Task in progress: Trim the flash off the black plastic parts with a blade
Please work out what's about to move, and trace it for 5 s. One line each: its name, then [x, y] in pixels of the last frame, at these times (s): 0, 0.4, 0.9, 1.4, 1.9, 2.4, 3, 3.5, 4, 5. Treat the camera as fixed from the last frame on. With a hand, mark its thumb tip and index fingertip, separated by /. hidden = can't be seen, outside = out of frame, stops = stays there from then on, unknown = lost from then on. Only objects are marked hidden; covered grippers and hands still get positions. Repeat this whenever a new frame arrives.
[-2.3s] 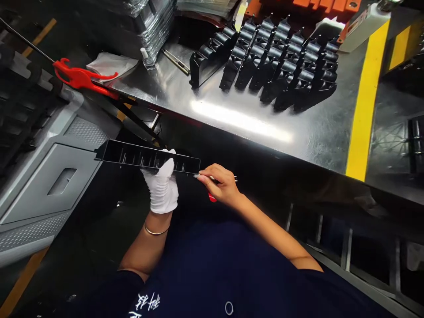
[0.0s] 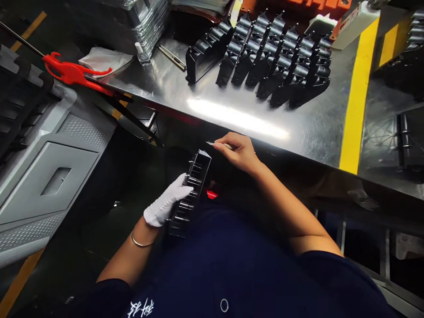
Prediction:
black ribbed plastic part: [190, 193] [182, 200] [192, 197] [198, 196] [198, 176] [200, 181] [195, 179] [199, 190] [196, 193] [203, 190]
slim metal trimming knife: [224, 147] [238, 157] [222, 153] [238, 167] [241, 167] [242, 171] [243, 172] [235, 186] [239, 174] [239, 184]
left hand: [195, 186]/[199, 182] [189, 193]/[198, 192] [195, 188]/[201, 190] [207, 188]/[207, 183] [198, 190]/[184, 168] [203, 198]/[193, 170] [193, 188]/[189, 173] [193, 194]/[197, 180] [196, 191]/[199, 176] [200, 191]/[201, 174]
right hand: [214, 147]/[213, 146] [222, 170]/[218, 166] [218, 152]/[213, 156] [216, 161]/[217, 168] [216, 179]/[229, 170] [217, 189]/[235, 176] [223, 172]/[227, 177] [226, 191]/[240, 192] [218, 207]/[228, 182] [227, 197]/[233, 187]

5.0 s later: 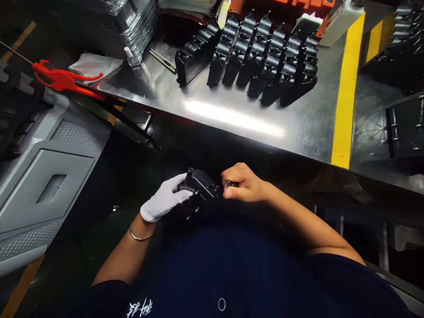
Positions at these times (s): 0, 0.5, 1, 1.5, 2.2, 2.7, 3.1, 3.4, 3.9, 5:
black ribbed plastic part: [197, 191] [186, 162] [179, 174] [182, 176] [173, 179] [181, 179] [185, 179] [194, 196] [176, 171] [183, 176]
slim metal trimming knife: [231, 184] [221, 164] [210, 167] [214, 164] [218, 191] [220, 187] [220, 182] [230, 169] [220, 170] [219, 176]
left hand: [194, 192]/[196, 176] [176, 169]/[173, 161] [177, 171]/[181, 166] [176, 176]/[181, 167] [178, 190]/[179, 172] [182, 181]/[183, 178] [179, 178]/[189, 170] [194, 183]/[203, 195] [181, 175]/[181, 161] [183, 180]/[188, 166]
right hand: [218, 197]/[226, 187] [205, 165]/[207, 171] [204, 166]/[200, 165] [209, 162]/[211, 167] [207, 203]/[207, 195] [203, 203]/[216, 189] [209, 189]/[218, 184] [218, 183]/[211, 157] [209, 175]/[205, 176] [202, 188]/[215, 176]

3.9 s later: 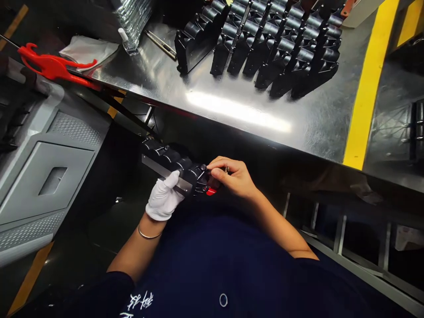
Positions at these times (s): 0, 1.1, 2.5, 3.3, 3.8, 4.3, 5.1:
black ribbed plastic part: [176, 168] [183, 173] [179, 171] [183, 173] [179, 175] [175, 173] [171, 172]
slim metal trimming knife: [222, 169] [220, 176] [216, 162] [218, 171] [220, 173] [220, 172] [224, 170]
left hand: [180, 172]/[180, 157] [182, 178]/[187, 163] [171, 173]/[174, 157] [176, 175]/[181, 159] [179, 178]/[184, 162] [172, 179]/[179, 163] [180, 178]/[179, 176]
right hand: [210, 175]/[206, 174] [201, 189]/[216, 175] [211, 160]/[201, 161] [210, 174]/[204, 174] [209, 175]/[207, 172] [213, 171]/[207, 172] [216, 166]/[209, 171]

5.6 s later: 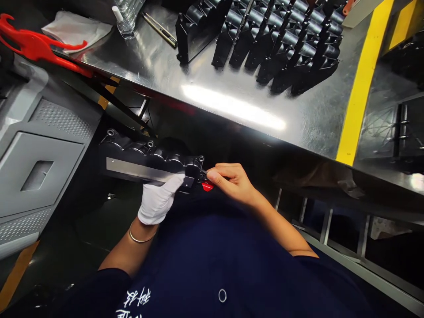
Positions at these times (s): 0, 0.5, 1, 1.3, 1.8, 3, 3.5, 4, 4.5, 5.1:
black ribbed plastic part: [152, 163] [151, 164] [163, 163] [171, 166] [192, 174] [207, 159] [196, 190] [201, 191] [203, 193] [201, 190]
slim metal trimming knife: [219, 175] [220, 168] [232, 171] [235, 178] [242, 169] [231, 166] [223, 173] [223, 176] [225, 180] [225, 182]
left hand: [184, 174]/[179, 166] [188, 176]/[178, 168] [187, 167]/[182, 158] [193, 173]/[189, 159] [200, 175]/[198, 182] [197, 163]/[193, 172] [198, 171]/[193, 183] stops
right hand: [208, 175]/[207, 184] [210, 165]/[210, 171] [210, 169]/[213, 174] [211, 186]/[220, 188] [215, 203]/[231, 179] [210, 166]/[214, 147] [208, 171]/[204, 170] [215, 176]/[221, 185] [216, 180]/[223, 188] [219, 182]/[221, 188]

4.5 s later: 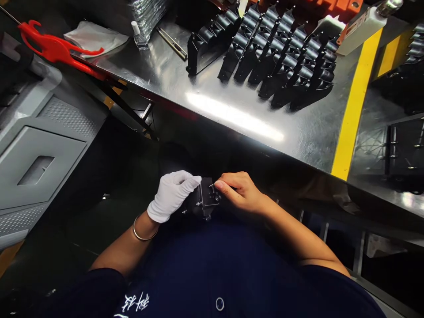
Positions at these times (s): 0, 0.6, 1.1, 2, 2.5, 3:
black ribbed plastic part: [203, 197] [200, 194] [202, 196] [200, 188] [197, 188] hidden
slim metal trimming knife: [225, 185] [225, 187] [226, 187] [231, 186] [240, 176] [228, 184]
left hand: [199, 176]/[194, 187] [197, 174]/[191, 187] [200, 176]/[192, 187] [199, 165]/[190, 182] [198, 160]/[198, 176] unknown
right hand: [216, 185]/[221, 193] [218, 187]/[220, 193] [220, 210]/[223, 197] [214, 199]/[226, 199] [221, 173]/[225, 176] [218, 181]/[220, 189]

